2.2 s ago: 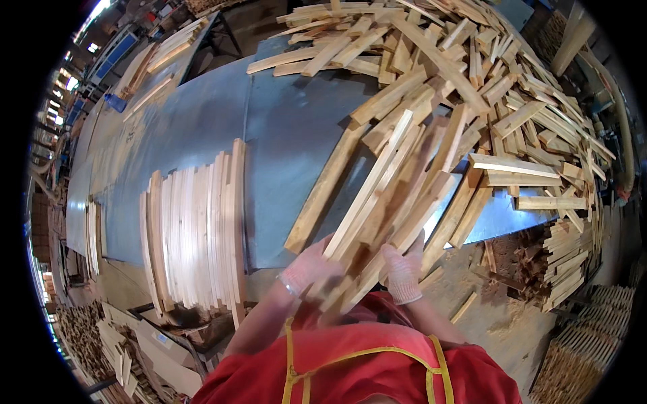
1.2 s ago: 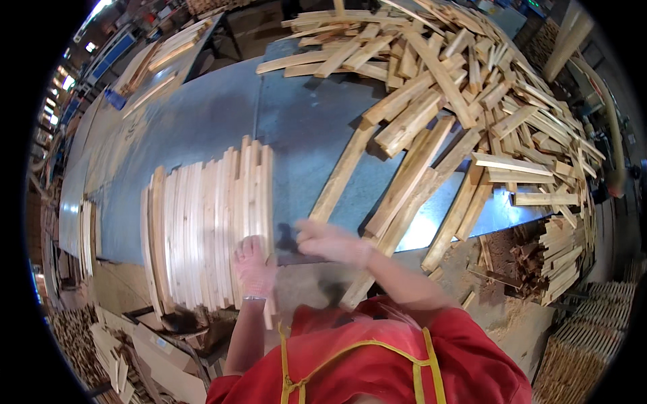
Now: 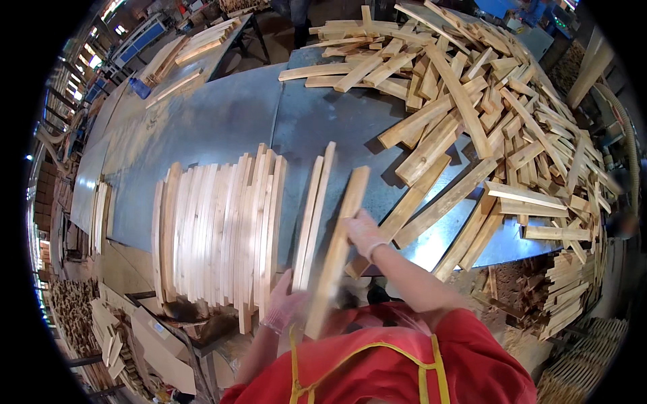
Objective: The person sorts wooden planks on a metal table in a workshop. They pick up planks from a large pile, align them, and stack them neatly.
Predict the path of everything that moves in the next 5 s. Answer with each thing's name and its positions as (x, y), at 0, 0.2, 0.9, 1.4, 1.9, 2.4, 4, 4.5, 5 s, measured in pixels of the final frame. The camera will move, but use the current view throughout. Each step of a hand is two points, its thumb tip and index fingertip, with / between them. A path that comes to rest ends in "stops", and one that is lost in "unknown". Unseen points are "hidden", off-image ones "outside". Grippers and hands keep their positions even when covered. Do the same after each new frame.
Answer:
long wooden plank: (307, 224) (274, 224) hidden hidden hidden hidden hidden hidden hidden
long wooden plank: (318, 214) (281, 221) hidden hidden hidden hidden hidden hidden hidden
long wooden plank: (337, 250) (287, 229) (296, 222) (296, 222) hidden hidden hidden hidden hidden
thick wooden plank: (430, 148) (430, 148) (421, 156) (326, 217) (301, 213) hidden hidden hidden hidden
curved wooden plank: (460, 99) (460, 99) (460, 99) (453, 85) (383, 157) (313, 201) hidden hidden hidden
wide wooden plank: (420, 121) (420, 121) (420, 121) (420, 121) (420, 121) (438, 124) (278, 236) (272, 221) (213, 206)
curved wooden plank: hidden hidden hidden hidden (435, 111) (435, 111) (435, 111) (434, 113) (416, 178)
left hand: (307, 291)/(299, 272) (288, 279)/(271, 260) (358, 228)/(347, 201) (338, 236)/(330, 230) (339, 224)/(318, 197) (310, 255)/(295, 229) (246, 277)/(255, 267) (257, 283)/(239, 263) (218, 266)/(203, 250)
right hand: (346, 220)/(350, 218) (279, 233)/(286, 229) (426, 147)/(423, 150) (453, 146)/(464, 129) (368, 236)/(382, 209) (405, 149)/(402, 154) (283, 265)/(253, 257) (431, 125)/(444, 128) (402, 214)/(411, 200)

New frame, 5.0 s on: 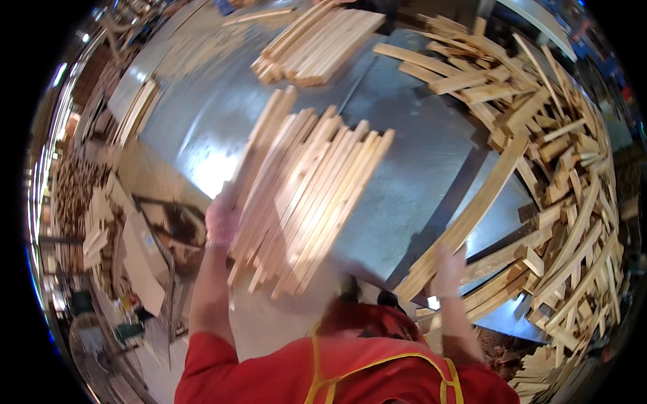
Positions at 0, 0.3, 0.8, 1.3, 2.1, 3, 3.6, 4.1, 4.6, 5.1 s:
wide wooden plank: (258, 146) (237, 172) hidden hidden hidden hidden hidden hidden hidden hidden
curved wooden plank: (470, 214) (380, 225) (372, 219) (372, 219) hidden hidden hidden hidden hidden hidden
yellowish wooden plank: hidden hidden hidden hidden hidden (447, 173) (284, 154) (265, 154) hidden hidden
curved wooden plank: hidden hidden hidden hidden (511, 222) (511, 222) (511, 222) (513, 226) (341, 236) (329, 229)
stack of aligned planks: (308, 197) (308, 197) (308, 197) (308, 197) (308, 197) (308, 197) (308, 197) (308, 197) (308, 197) (320, 214)
left hand: (235, 207)/(227, 185) (230, 229)/(212, 211) (249, 271)/(255, 274) (242, 238)/(250, 228) (250, 211)/(239, 191) (417, 186)/(421, 165) (265, 205)/(263, 186) (238, 209)/(228, 182) (253, 209)/(240, 181) (237, 278)/(242, 278)
right hand: (442, 244)/(455, 233) (349, 275)/(373, 253) (380, 237)/(387, 222) (523, 189)/(547, 193) (341, 287)/(360, 258) (464, 193)/(442, 186) (386, 239)/(402, 220) (511, 218)/(521, 229) (361, 252)/(379, 235) (364, 228)/(380, 212)

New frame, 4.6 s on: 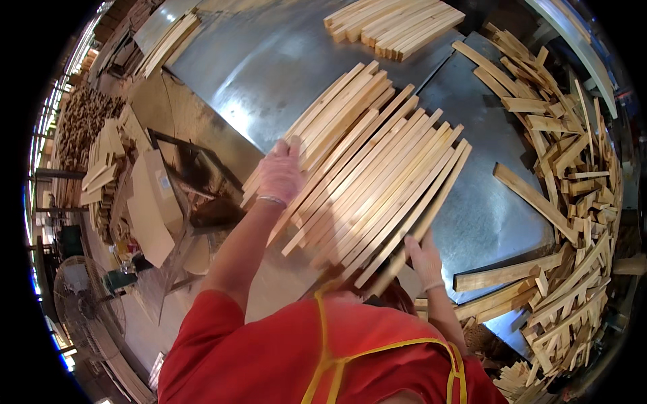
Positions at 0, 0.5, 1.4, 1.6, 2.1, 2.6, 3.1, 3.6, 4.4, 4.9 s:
curved wooden plank: (422, 222) (406, 212) hidden hidden hidden hidden hidden hidden hidden hidden
stack of aligned planks: (369, 187) (371, 190) (433, 175) (488, 103) (386, 207) (398, 196) (386, 189) (396, 180) (382, 189) (386, 185)
curved wooden plank: (534, 202) (534, 202) (534, 202) (534, 202) (534, 202) (534, 202) (534, 202) (508, 177) (419, 219) (423, 211)
left hand: (302, 169)/(294, 136) (261, 240)/(265, 241) (404, 160)/(388, 135) (444, 96)/(419, 57) (343, 179)/(351, 157) (330, 196)/(334, 188) (322, 253)/(329, 251) (370, 209)/(363, 182) (299, 224)/(303, 234) (289, 235)/(284, 220)
right hand: (407, 237)/(424, 224) (414, 213)/(429, 202) (474, 182)/(478, 178) (556, 153)/(564, 137) (438, 230)/(463, 214) (441, 234)/(447, 220) (473, 206)/(490, 182) (508, 182)/(519, 171) (424, 207)/(437, 198) (418, 211)/(430, 206)

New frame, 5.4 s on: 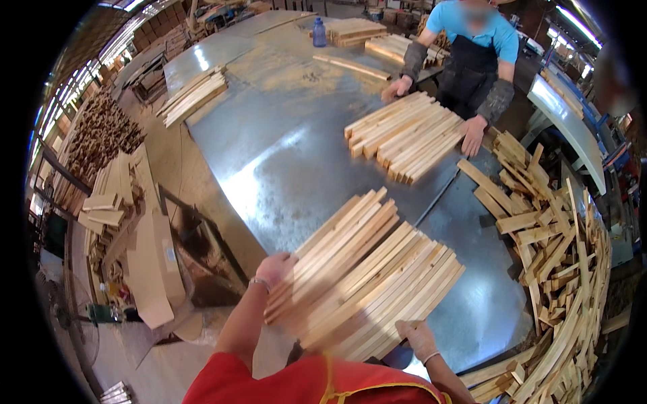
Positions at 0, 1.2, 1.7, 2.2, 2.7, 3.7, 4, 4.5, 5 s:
stack of aligned planks: (374, 283) (293, 216) stops
flat wooden plank: (489, 371) (489, 371) (493, 364) (417, 310) (385, 377) hidden hidden hidden hidden
pair of wooden planks: hidden (474, 394) (468, 356) (380, 299) (366, 248) hidden hidden (322, 257) (322, 257)
bunch of wooden planks: hidden (547, 353) (547, 353) (547, 353) (547, 353) (528, 359) (488, 345) (417, 309) (412, 304)
left hand: (296, 258)/(290, 259) (392, 293)/(404, 275) (435, 354)/(441, 335) (354, 310)/(369, 299) (330, 266)/(335, 244) (506, 350)/(504, 348) (463, 328)/(461, 329) (396, 287)/(391, 276) (383, 293)/(382, 278)
right hand: (401, 325)/(410, 318) (481, 390)/(489, 398) (453, 362)/(455, 358) (380, 323)/(388, 314) (399, 341)/(406, 328) (545, 358)/(537, 359) (506, 344)/(490, 341) (426, 339)/(423, 335) (412, 342)/(436, 319)

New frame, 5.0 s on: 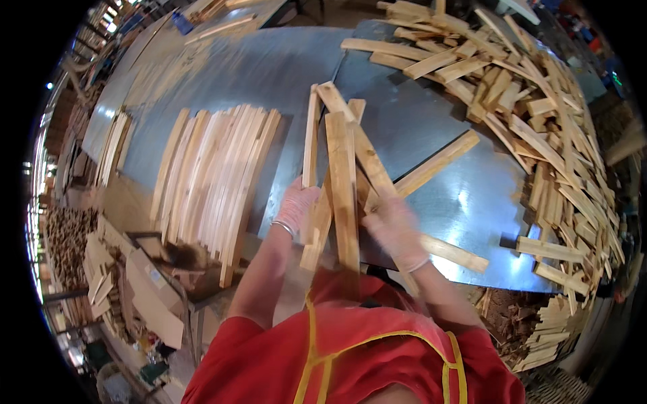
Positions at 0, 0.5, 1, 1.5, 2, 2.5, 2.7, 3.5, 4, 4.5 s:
bunch of wooden planks: (339, 187) (332, 170) (285, 188) (266, 177) (266, 190) hidden hidden hidden hidden hidden
flat wooden plank: hidden hidden (348, 167) (330, 173) (339, 160) (273, 184) hidden hidden hidden hidden
pair of wooden planks: (389, 207) (384, 210) (396, 229) (387, 217) (396, 154) (301, 158) (288, 157) hidden hidden hidden
bunch of long wooden planks: hidden hidden hidden hidden hidden hidden hidden (479, 85) (479, 110) (431, 161)
pale wooden plank: hidden hidden hidden hidden hidden hidden hidden hidden (463, 88) (354, 128)
left hand: (317, 194)/(314, 180) (364, 232)/(334, 207) (298, 207)/(285, 180) (279, 203)/(264, 178) (343, 196)/(337, 179) (296, 208)/(285, 182) (303, 186)/(288, 162) (463, 57)/(443, 49) (461, 147)/(445, 136) (348, 211)/(335, 187)
right hand: (366, 228)/(381, 193) (376, 203)/(391, 185) (336, 237)/(348, 223) (384, 242)/(392, 205) (387, 156)/(403, 149) (383, 201)/(383, 189) (443, 160)/(445, 152) (501, 72)/(510, 84) (474, 148)/(491, 142) (395, 195)/(417, 176)

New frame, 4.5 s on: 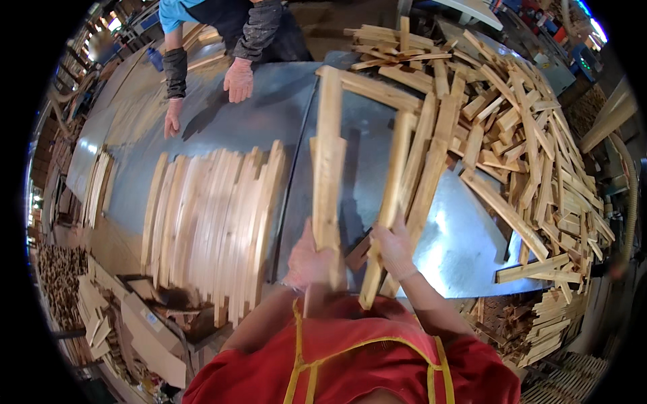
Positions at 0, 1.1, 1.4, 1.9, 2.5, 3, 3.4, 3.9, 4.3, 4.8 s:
bunch of long wooden planks: (404, 192) (436, 182) (416, 191) (343, 207) (301, 217) (301, 217) (301, 217) hidden hidden hidden
pale wooden plank: (328, 167) (380, 167) (391, 173) (291, 230) hidden hidden hidden hidden hidden hidden
golden wooden plank: hidden hidden hidden (401, 209) (401, 209) (413, 200) (350, 203) hidden hidden hidden
flat wooden plank: hidden hidden hidden hidden hidden (514, 153) (506, 191) (445, 243) (440, 251) (317, 233)
flat wooden plank: hidden hidden hidden hidden hidden (485, 131) (471, 193) (490, 226) (484, 226) (522, 193)
long wooden plank: hidden hidden hidden hidden hidden hidden (513, 211) (483, 250) stops
left hand: (330, 247)/(315, 225) (387, 195)/(372, 176) (393, 210)/(382, 187) (326, 275)/(305, 245) (230, 268)/(234, 262) (375, 257)/(366, 223) (324, 271)/(317, 252) (343, 263)/(339, 232) (368, 274)/(375, 252) (313, 272)/(304, 245)
right hand: (373, 228)/(392, 206) (426, 199)/(435, 186) (404, 211)/(411, 190) (333, 223)/(341, 208) (305, 249)/(315, 235) (489, 146)/(506, 125) (476, 210)/(482, 176) (421, 244)/(418, 228) (494, 240)/(505, 220) (521, 216)/(513, 207)

